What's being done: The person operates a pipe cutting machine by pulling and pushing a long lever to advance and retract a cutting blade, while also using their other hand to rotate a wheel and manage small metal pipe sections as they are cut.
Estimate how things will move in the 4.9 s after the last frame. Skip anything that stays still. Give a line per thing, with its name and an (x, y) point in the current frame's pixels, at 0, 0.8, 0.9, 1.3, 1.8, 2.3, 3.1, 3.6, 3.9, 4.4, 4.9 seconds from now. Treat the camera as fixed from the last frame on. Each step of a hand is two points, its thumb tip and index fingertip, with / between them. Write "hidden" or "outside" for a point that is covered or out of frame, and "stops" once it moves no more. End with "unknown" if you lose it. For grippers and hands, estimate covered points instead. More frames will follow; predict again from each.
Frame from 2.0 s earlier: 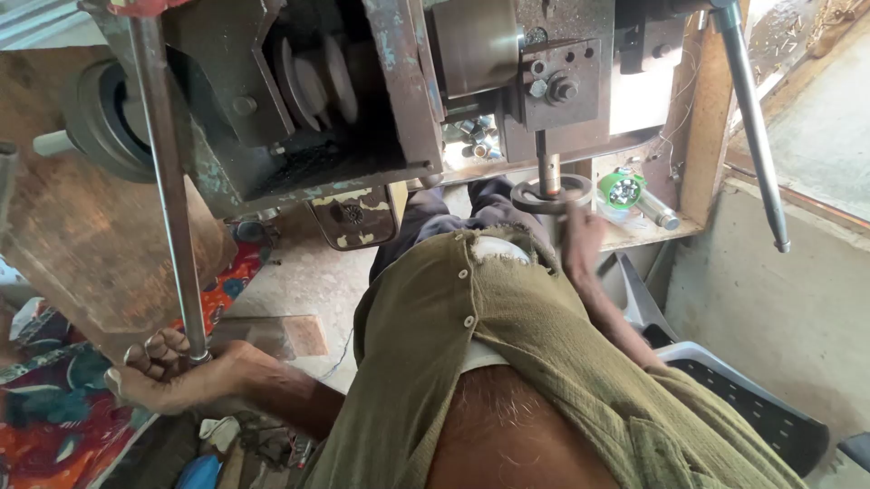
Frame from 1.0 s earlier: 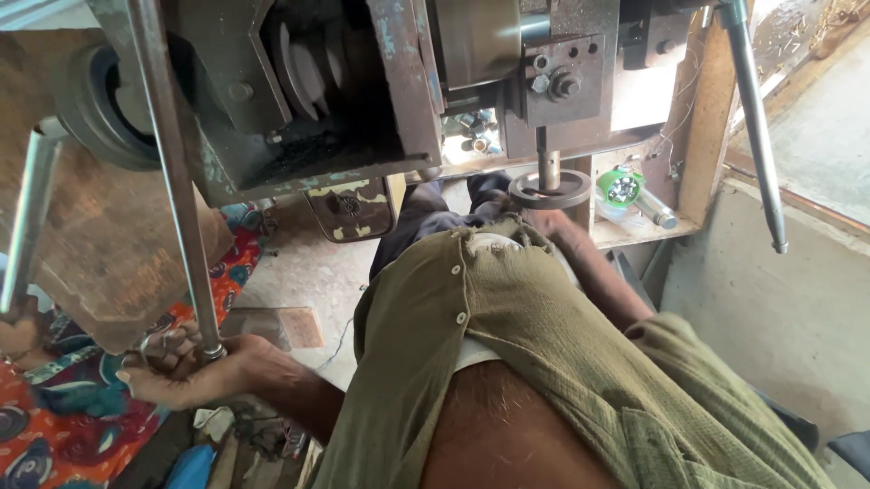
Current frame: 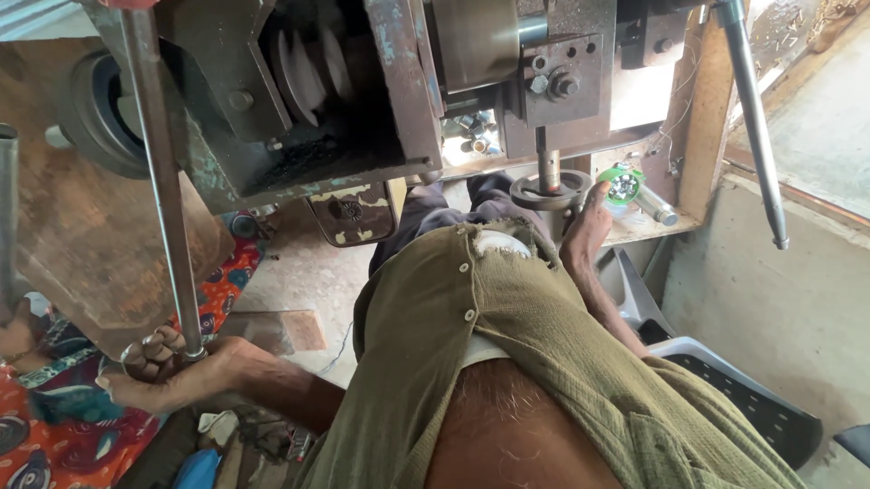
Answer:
long steel lever: (166, 178) (170, 181) (169, 180) (170, 179) (193, 188) (163, 180) (164, 181) (166, 181) (167, 184) (182, 188) (163, 181)
left hand: (106, 382)/(136, 356) (115, 378)/(147, 353) (111, 380)/(152, 360) (119, 375)/(150, 354) (153, 379)/(190, 376) (104, 389)/(140, 359) (106, 386)/(151, 370) (109, 384)/(152, 368) (109, 383)/(153, 369) (146, 380)/(160, 360) (102, 385)/(143, 362)
right hand: (609, 187)/(572, 209) (515, 209)/(511, 217) (514, 199)/(508, 199) (521, 225)/(519, 217) (511, 196)/(501, 187) (526, 212)/(524, 207) (605, 191)/(569, 194) (611, 183)/(578, 206) (515, 194)/(515, 195) (541, 198)/(532, 195) (565, 214)/(554, 208)

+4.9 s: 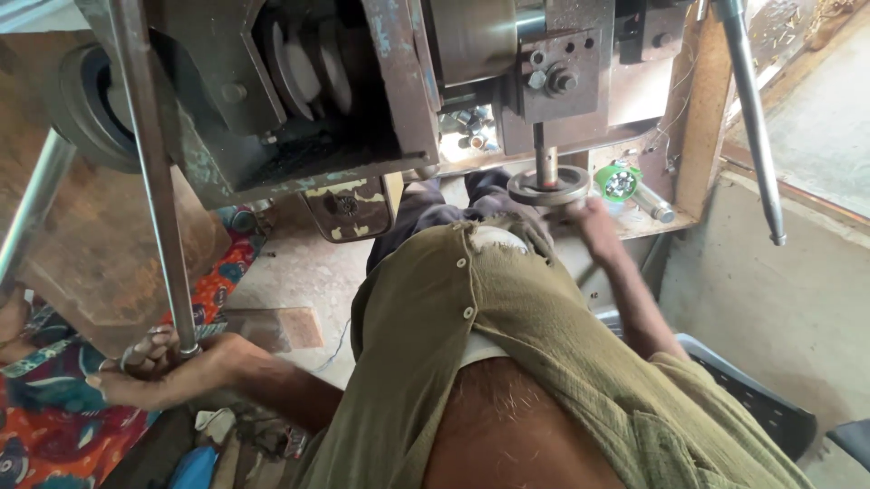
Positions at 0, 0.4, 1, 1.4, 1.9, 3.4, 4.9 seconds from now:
long steel lever: (158, 175) (163, 175) (159, 174) (157, 175) (176, 182) (157, 178) (163, 176)
left hand: (99, 382)/(140, 358) (100, 386)/(143, 366) (99, 382)/(144, 367) (102, 380)/(144, 364) (134, 382)/(167, 360) (105, 389)/(140, 362) (94, 383)/(138, 360)
right hand: (564, 207)/(553, 201) (575, 189)/(551, 211) (617, 177)/(586, 197) (519, 188)/(518, 182) (545, 187)/(534, 188) (611, 180)/(576, 197) (523, 201)/(515, 201)

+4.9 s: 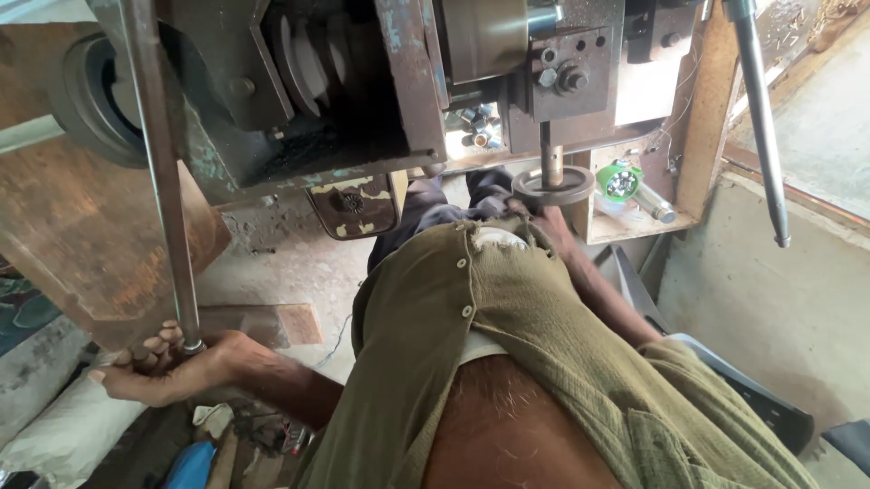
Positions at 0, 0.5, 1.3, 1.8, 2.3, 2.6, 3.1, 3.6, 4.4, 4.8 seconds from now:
long steel lever: (166, 171) (161, 170) (161, 172) (183, 177) (164, 170) stops
left hand: (93, 379)/(138, 356) (97, 375)/(140, 359) (104, 360)/(139, 350) (153, 353)/(165, 344) (109, 356)/(118, 343) (106, 357)/(115, 344) (108, 360)/(120, 347) (108, 357)/(119, 340) (102, 360)/(128, 351) (108, 357)/(113, 343)
right hand: (525, 203)/(518, 203) (615, 185)/(583, 201) (569, 192)/(563, 191) (544, 190)/(534, 189) (526, 193)/(531, 184) (603, 186)/(573, 209) (618, 175)/(587, 196) (570, 194)/(559, 190) (566, 205)/(552, 198) (573, 194)/(551, 209)

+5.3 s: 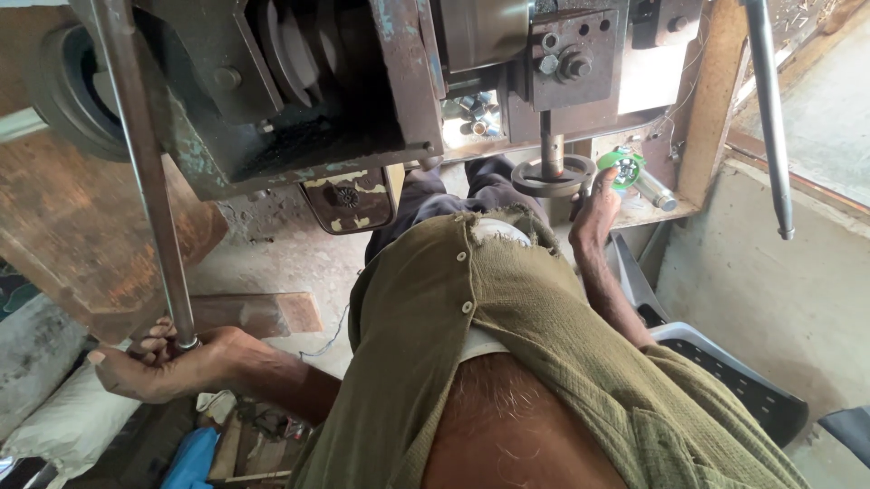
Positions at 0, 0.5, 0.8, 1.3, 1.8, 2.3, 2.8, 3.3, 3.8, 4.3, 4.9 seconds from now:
long steel lever: (147, 167) (151, 173) (153, 173) (150, 169) (150, 171) (150, 171) (152, 177) (173, 179) (150, 172) (151, 174) (157, 176)
left hand: (101, 357)/(115, 344) (105, 359)/(119, 343) (109, 354)/(128, 349) (96, 374)/(139, 360) (93, 368)/(138, 359) (96, 370)/(137, 357) (100, 365)/(141, 359) (145, 375)/(162, 345) (93, 379)/(139, 362) (102, 376)/(132, 356) (105, 375)/(140, 357)
right hand: (619, 172)/(583, 194) (523, 182)/(523, 182) (523, 207)/(512, 191) (525, 201)/(516, 195) (564, 187)/(546, 202) (617, 175)/(582, 199) (534, 177)/(527, 169) (549, 181)/(537, 180) (567, 181)/(560, 173) (609, 173)/(575, 199) (531, 195)/(523, 202)

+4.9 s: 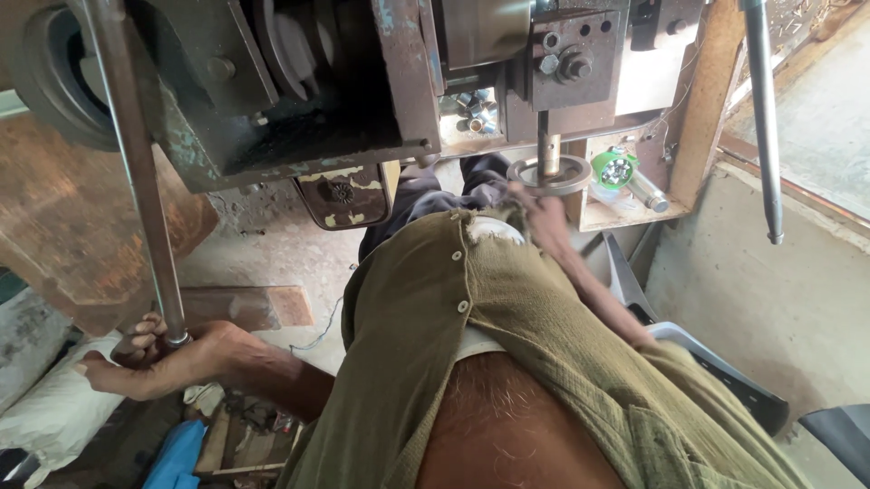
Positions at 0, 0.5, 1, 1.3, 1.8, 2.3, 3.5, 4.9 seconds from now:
left hand: (84, 369)/(122, 350) (106, 372)/(114, 340) (67, 374)/(113, 359) (78, 378)/(128, 361) (79, 376)/(119, 357) (87, 374)/(122, 351) (74, 380)/(109, 357) (78, 374)/(111, 349)
right hand: (525, 190)/(516, 197) (516, 196)/(514, 187) (542, 203)/(536, 194) (512, 197)/(510, 178) (612, 171)/(577, 196) (511, 194)/(504, 201) (519, 181)/(522, 166) (568, 199)/(559, 184)

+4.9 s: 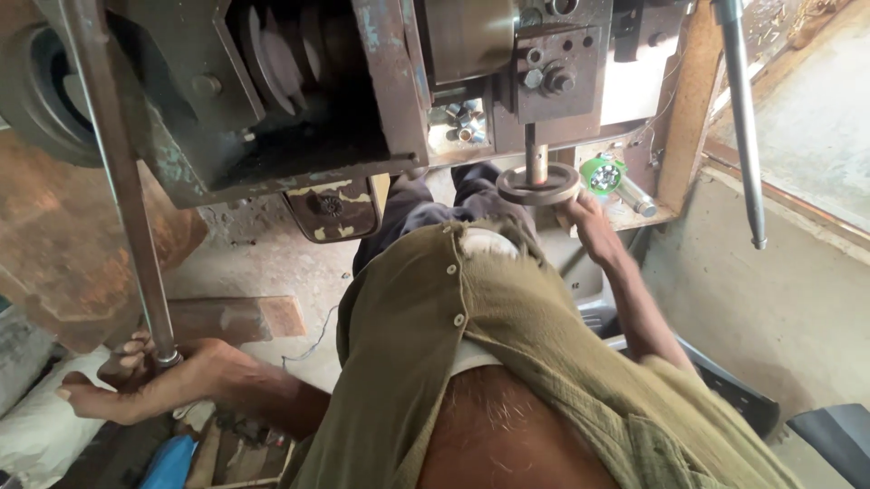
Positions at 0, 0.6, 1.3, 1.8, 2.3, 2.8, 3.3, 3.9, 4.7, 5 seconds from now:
long steel lever: (125, 181) (126, 176) (124, 182) (122, 188) (130, 187) (126, 185) (124, 186) (125, 188) (134, 190) (146, 195)
left hand: (72, 394)/(105, 367) (71, 387)/(110, 368) (76, 386)/(95, 360) (79, 390)/(118, 373) (78, 387)/(125, 370) (71, 391)/(104, 358) (72, 394)/(120, 378) (74, 395)/(123, 376) (79, 387)/(97, 358) (110, 389)/(127, 361)
right hand: (561, 208)/(551, 193) (526, 207)/(518, 204) (593, 181)/(558, 201) (592, 180)/(563, 201) (561, 209)/(544, 207) (517, 193)/(507, 172) (504, 214)/(508, 198) (601, 178)/(566, 196) (559, 213)/(544, 209) (534, 187)/(522, 178)

